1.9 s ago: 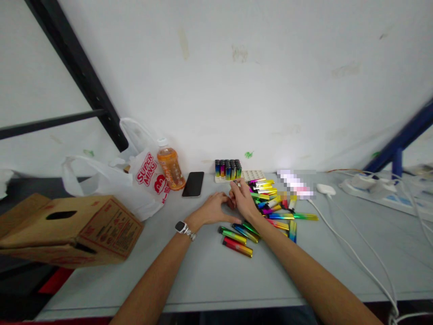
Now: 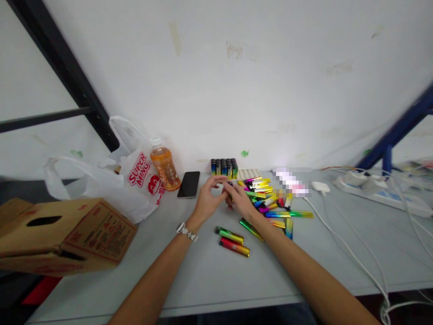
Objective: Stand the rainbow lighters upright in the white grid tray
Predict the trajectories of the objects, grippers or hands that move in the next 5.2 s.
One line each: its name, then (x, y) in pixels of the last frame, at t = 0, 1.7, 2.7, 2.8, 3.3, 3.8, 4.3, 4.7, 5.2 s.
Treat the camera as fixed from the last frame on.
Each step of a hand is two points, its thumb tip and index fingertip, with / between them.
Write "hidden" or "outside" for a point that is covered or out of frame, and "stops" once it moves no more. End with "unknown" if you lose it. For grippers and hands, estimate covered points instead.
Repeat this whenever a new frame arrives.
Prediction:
blue-yellow rainbow lighter: (226, 187) (235, 189) (213, 171) stops
green-yellow rainbow lighter: (229, 235) (229, 235) (222, 200) (219, 197) (213, 188) (210, 182) (227, 187) (234, 191) (234, 190)
red-gold rainbow lighter: (234, 246) (234, 246) (234, 246) (234, 246) (232, 250) (227, 206) stops
left hand: (228, 190)/(227, 179) (228, 209)/(225, 209) (222, 200)/(218, 197) (221, 195)/(218, 192) (214, 185)/(210, 183) (211, 180)/(205, 175) (222, 194)/(222, 180) (216, 192)/(221, 186) (227, 208)/(230, 202)
right hand: (224, 183)/(224, 195) (228, 184)/(229, 188) (211, 169)/(212, 168) (211, 169)/(212, 168) (209, 225)/(214, 201) (225, 181)/(224, 180) (222, 185)/(224, 198) (228, 188)/(230, 200) (228, 185)/(230, 201)

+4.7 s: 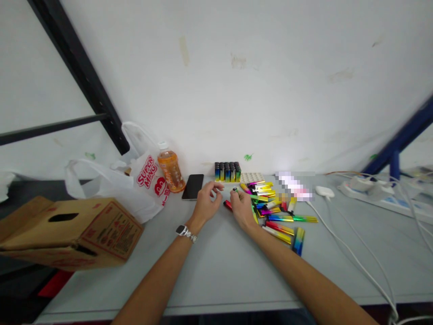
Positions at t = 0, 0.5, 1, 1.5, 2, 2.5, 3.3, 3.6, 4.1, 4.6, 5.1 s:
green-yellow rainbow lighter: (237, 193) (237, 193) (226, 184) (218, 177) (215, 176) stops
red-gold rainbow lighter: (229, 207) (228, 205) (225, 205) (221, 202) (220, 201) (217, 194) (235, 190) (240, 194) (241, 195) (236, 192) (220, 175)
left hand: (219, 194)/(224, 189) (229, 211)/(233, 205) (228, 211)/(227, 207) (224, 204)/(221, 204) (221, 206)/(220, 204) (221, 195)/(219, 192) (219, 197)/(225, 185) (221, 200)/(227, 199) (225, 205)/(231, 205) (226, 206)/(230, 209) (224, 204)/(228, 206)

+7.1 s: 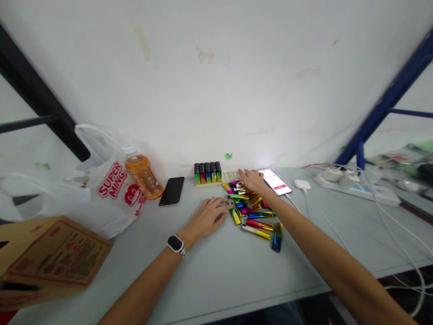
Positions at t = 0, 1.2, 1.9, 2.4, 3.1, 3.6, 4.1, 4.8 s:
gold rainbow lighter: hidden (219, 201) (232, 192) (231, 192) (227, 184) (214, 170) stops
left hand: (227, 214)/(237, 208) (221, 199)/(217, 198) (228, 205)/(227, 208) (228, 211)/(228, 211) (222, 207)/(227, 199) (219, 205)/(227, 194) (218, 204)/(223, 201) (217, 204)/(215, 203)
right hand: (241, 171)/(243, 175) (224, 177)/(224, 184) (230, 187)/(230, 198) (228, 185)/(231, 198) (222, 184)/(225, 185) (214, 168)/(212, 165) (212, 166)/(210, 164) (214, 172)/(211, 162)

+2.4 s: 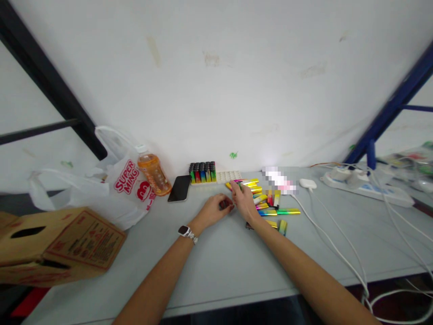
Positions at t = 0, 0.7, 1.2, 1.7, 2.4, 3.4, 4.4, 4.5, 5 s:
gold rainbow lighter: (235, 189) (230, 181) (218, 168) stops
magenta-gold rainbow lighter: hidden hidden hidden (229, 196) (224, 198) (234, 189) (234, 184) (235, 184) (237, 186)
left hand: (232, 207)/(231, 207) (226, 203)/(231, 196) (223, 201)/(231, 191) (222, 200)/(227, 198) (221, 201)/(219, 199) (221, 201)/(223, 199) (221, 199)/(225, 194) (221, 199)/(225, 196) (223, 201)/(226, 201)
right hand: (231, 182)/(234, 195) (226, 180)/(228, 182) (218, 166)/(216, 163) (216, 165)/(214, 162) (218, 170)/(215, 160) (225, 186)/(231, 196) (227, 182)/(229, 189) (230, 181)/(229, 188) (232, 182)/(235, 195)

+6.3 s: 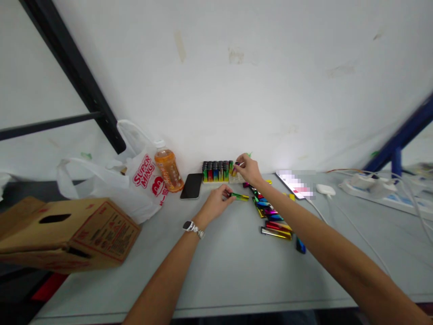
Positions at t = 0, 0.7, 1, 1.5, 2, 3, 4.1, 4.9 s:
green-yellow rainbow lighter: (238, 196) (230, 192) (235, 190) (233, 193) (232, 192) (232, 169) stops
pile of rainbow lighters: (273, 214) (273, 214) (273, 214) (273, 214) (273, 214) (273, 214) (281, 203) (265, 203)
left hand: (235, 198)/(233, 195) (234, 182)/(233, 185) (235, 180)/(241, 191) (227, 177)/(238, 197) (229, 181)/(236, 197) (269, 241)/(264, 228) (262, 208)/(259, 192) (256, 203)/(258, 191)
right hand: (235, 166)/(236, 162) (232, 165)/(231, 162) (243, 168)/(241, 171) (244, 184)/(242, 191) (244, 184)/(240, 191) (233, 167)/(232, 166) (278, 178)/(270, 171) (255, 191)/(254, 188)

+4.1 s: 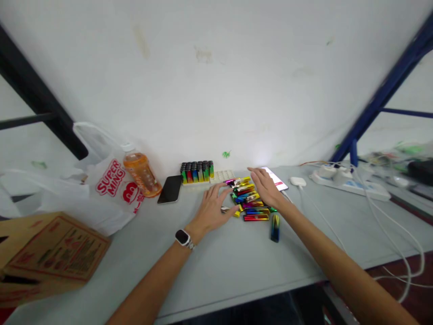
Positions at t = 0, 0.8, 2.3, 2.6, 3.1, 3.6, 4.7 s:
silver-gold rainbow lighter: hidden hidden (214, 186) (214, 184) (206, 181) (206, 186) (209, 190)
pile of rainbow lighters: (251, 200) (241, 201) (220, 209) stops
left hand: (237, 206)/(234, 190) (233, 201)/(235, 190) (213, 195)/(213, 194) (215, 187)/(214, 187) (213, 177)/(213, 181) (208, 177)/(214, 196) (201, 173)/(216, 192)
right hand: (251, 175)/(245, 169) (231, 190)/(232, 186) (226, 189)/(219, 187) (228, 185)/(223, 182) (226, 184)/(222, 186) (226, 186)/(221, 187) (211, 187)/(213, 184)

